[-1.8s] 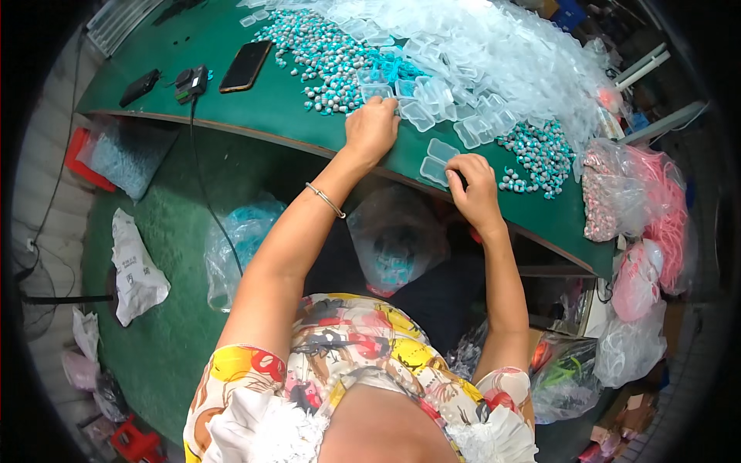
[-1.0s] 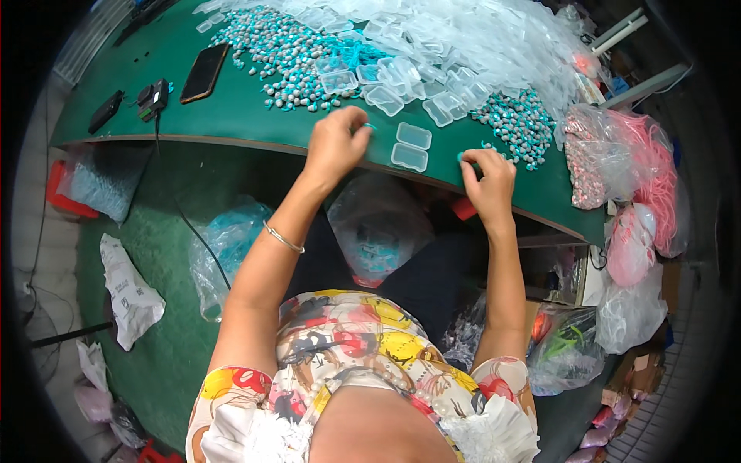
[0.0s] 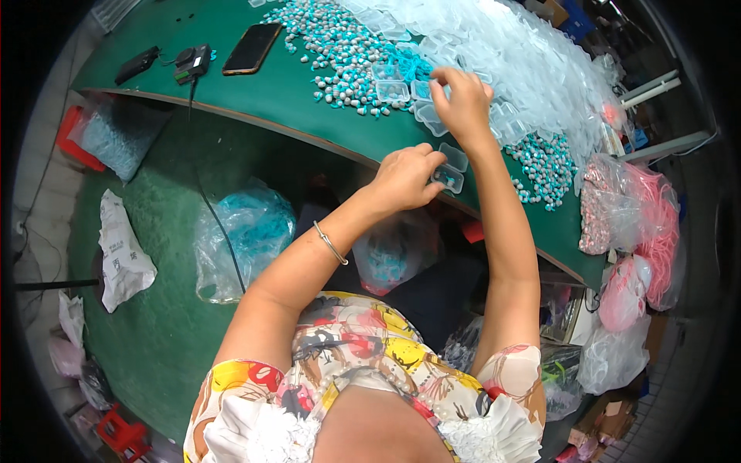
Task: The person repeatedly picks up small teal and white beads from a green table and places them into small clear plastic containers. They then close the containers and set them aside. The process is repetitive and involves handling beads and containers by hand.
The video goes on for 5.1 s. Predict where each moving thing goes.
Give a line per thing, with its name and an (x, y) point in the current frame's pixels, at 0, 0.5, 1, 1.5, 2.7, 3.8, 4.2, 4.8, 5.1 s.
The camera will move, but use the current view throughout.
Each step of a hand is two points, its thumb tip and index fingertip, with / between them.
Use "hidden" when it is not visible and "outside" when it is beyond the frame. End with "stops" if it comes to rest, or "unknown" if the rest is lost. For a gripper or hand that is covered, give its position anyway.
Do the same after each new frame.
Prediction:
small clear plastic container: (484, 138) (484, 138) (484, 138) (484, 138) (484, 138) (454, 166) stops
coiled teal cord: (424, 72) (448, 65) (444, 170) (444, 173) hidden hidden hidden hidden hidden
teal and white bead: hidden hidden hidden hidden hidden hidden hidden (408, 139) (440, 172)
teal and white bead: hidden hidden hidden hidden hidden hidden hidden (493, 180) (451, 177)
left hand: (439, 186)/(442, 161) (440, 186)/(443, 162) (435, 186)/(438, 161) (436, 186)/(437, 161) (436, 168)/(432, 162) (390, 138)/(394, 131) (367, 112)/(368, 108) (402, 140)/(405, 130) (439, 174)/(435, 166)
right hand: (430, 85)/(435, 75) (440, 80)/(452, 66) (455, 177)/(458, 169) (461, 160)/(465, 149) (443, 170)/(444, 163) (463, 187)/(466, 180) (520, 182)/(522, 176) (494, 185)/(495, 181) (459, 184)/(456, 180)

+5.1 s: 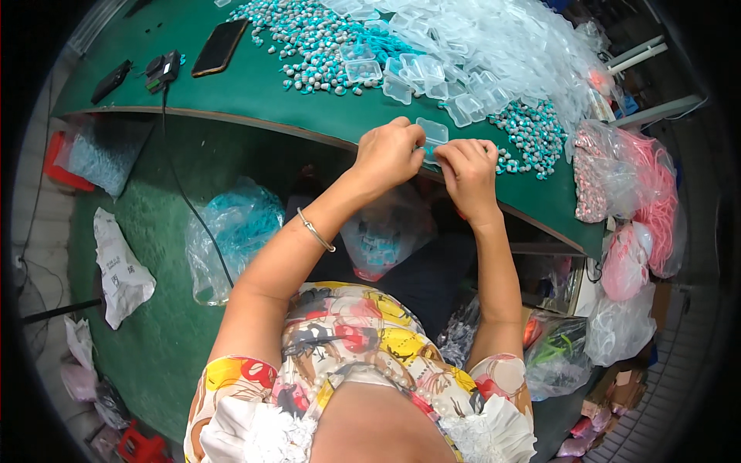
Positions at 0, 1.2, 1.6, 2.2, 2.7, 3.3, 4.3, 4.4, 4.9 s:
coiled teal cord: hidden hidden (389, 51) (446, 74) (424, 142) (425, 143) (428, 149) stops
left hand: (421, 149)/(415, 142) (421, 162)/(422, 136) stops
right hand: (442, 159)/(439, 154) (444, 148)/(441, 142) (392, 64)/(401, 58) (438, 86)/(440, 70) (434, 146)/(434, 133) (440, 146)/(438, 136) (440, 136)/(442, 121) (439, 137)/(443, 122) (452, 146)/(457, 142)

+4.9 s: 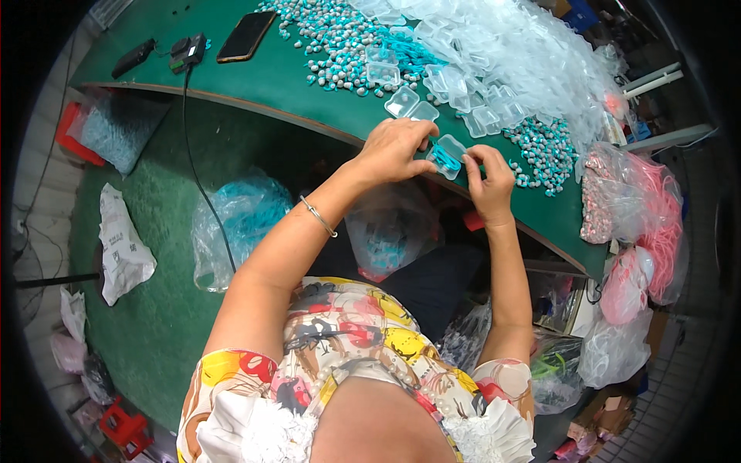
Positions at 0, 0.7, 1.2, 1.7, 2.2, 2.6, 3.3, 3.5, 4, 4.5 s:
small clear plastic container: (447, 156) (446, 159) (444, 159) (443, 159) (443, 159) (445, 159) (446, 159) (445, 159) (442, 159) (443, 184)
left hand: (431, 169)/(434, 136) (429, 166)/(435, 149) (422, 168)/(435, 150) (418, 169)/(431, 152) (421, 152)/(428, 141) (422, 154)/(428, 143) (421, 172)/(432, 150) (418, 178)/(431, 151) (426, 170)/(439, 143) (433, 189)/(434, 173)
right hand: (467, 156)/(472, 152) (459, 163)/(463, 156) (453, 169)/(457, 157) (450, 173)/(456, 159) (444, 175)/(454, 159) (445, 175)/(459, 155) (445, 175)/(458, 155) (445, 175)/(455, 157) (444, 175)/(454, 159) (444, 189)/(451, 176)

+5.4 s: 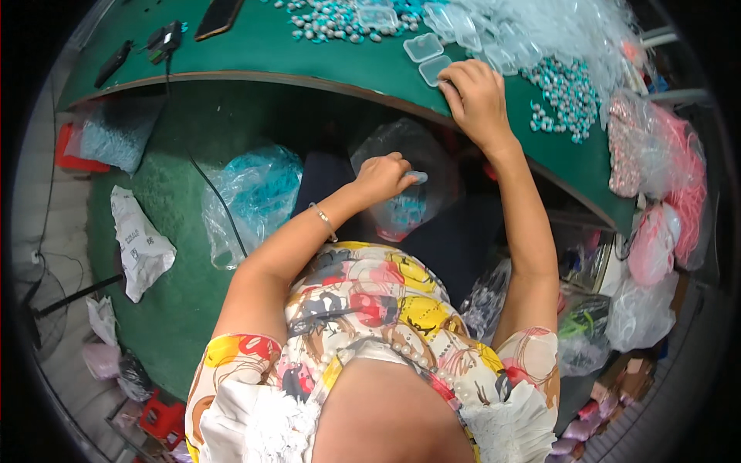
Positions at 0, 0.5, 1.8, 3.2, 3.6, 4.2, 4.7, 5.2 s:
small clear plastic container: (430, 59) (439, 69) (449, 84) (456, 84) (458, 87) (455, 88) (457, 90) (457, 95)
coiled teal cord: hidden hidden hidden (417, 2) (420, 5) (450, 86) (456, 96) (454, 100)
teal and white bead: hidden hidden (530, 106) (459, 99) (459, 102) hidden hidden hidden
left hand: (415, 181)/(405, 174) (402, 174)/(399, 164) (391, 54)/(390, 44) (445, 104)/(447, 76) (447, 106)/(448, 78) (442, 108)/(445, 76) (441, 108)/(446, 78) (441, 107)/(451, 65)
right hand: (444, 85)/(444, 76) (445, 92)/(448, 88) (535, 108)/(537, 100) (424, 13)/(421, 11) (422, 12)/(421, 3) (460, 95)/(464, 85) (470, 80)/(471, 69) (478, 96)/(480, 82)

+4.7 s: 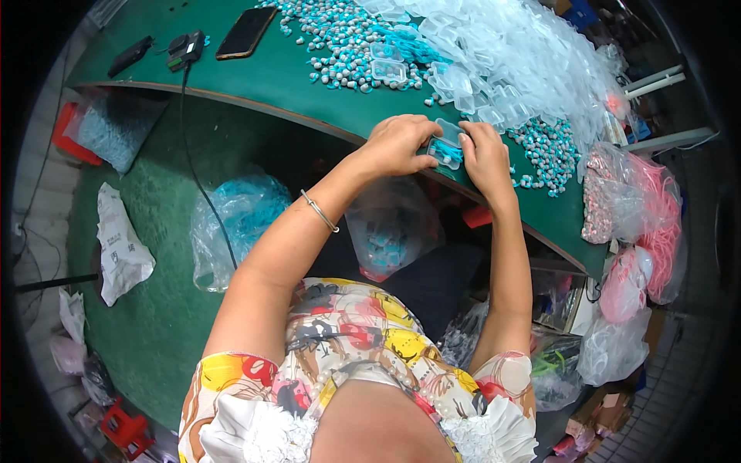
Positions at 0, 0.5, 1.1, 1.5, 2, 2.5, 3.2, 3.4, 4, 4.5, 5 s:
small clear plastic container: (448, 146) (447, 151) (443, 157) (451, 207) hidden hidden hidden hidden hidden hidden hidden
small clear plastic container: (489, 118) (489, 118) (489, 118) (475, 108) (453, 148) stops
coiled teal cord: hidden hidden hidden hidden hidden hidden hidden hidden (418, 56) (459, 152) (446, 158)
teal and white bead: hidden hidden hidden hidden hidden (426, 118) (437, 149) (440, 159) hidden hidden hidden
teal and white bead: hidden hidden hidden hidden hidden (482, 159) (461, 163) (454, 165) hidden hidden hidden
left hand: (432, 162)/(439, 135) (432, 162)/(446, 123) (438, 157)/(429, 150) (448, 212)/(432, 200) (431, 103)/(432, 96) (427, 120)/(427, 113) (443, 161)/(442, 152) (445, 167)/(447, 143) (446, 172)/(446, 146) (440, 170)/(446, 142) (439, 172)/(443, 144)
right hand: (461, 137)/(462, 126) (466, 153)/(470, 140) (444, 160)/(446, 150) (463, 106)/(467, 98) (448, 171)/(449, 162) (489, 163)/(492, 156) (456, 164)/(457, 160) (461, 149)/(462, 145) (429, 61)/(426, 55) (476, 162)/(474, 154) (470, 165)/(462, 154)

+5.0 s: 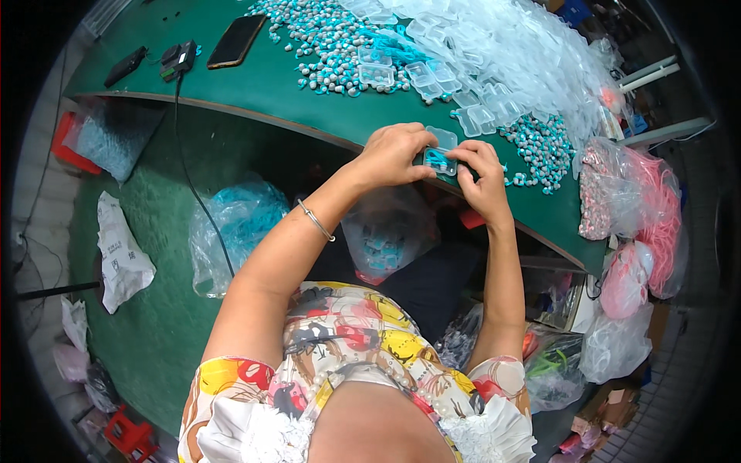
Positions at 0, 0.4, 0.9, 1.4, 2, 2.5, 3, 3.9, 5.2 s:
small clear plastic container: (440, 152) (442, 152) (445, 160) (447, 216) hidden hidden hidden hidden hidden
small clear plastic container: (476, 120) (476, 120) (476, 120) (478, 117) (461, 159) (455, 159) (453, 157) (450, 153) (421, 138)
teal and white bead: hidden hidden hidden hidden (456, 92) (455, 92) (451, 115) (441, 165) (413, 147)
teal and white bead: hidden hidden hidden hidden hidden hidden (503, 178) (453, 172) (424, 152)
left hand: (430, 174)/(434, 145) (431, 173)/(434, 146) (438, 163)/(434, 149) (447, 220)/(436, 205) (453, 117)/(456, 109) (452, 115)/(449, 108) (423, 129)/(420, 127) (443, 172)/(449, 151) (413, 161)/(413, 133)
right hand: (461, 165)/(453, 154) (456, 145)/(455, 130) (446, 167)/(449, 153) (468, 130)/(475, 130) (465, 187)/(468, 180) (470, 152)/(471, 146) (506, 175)/(510, 171) (460, 174)/(458, 164) (439, 126)/(440, 113)

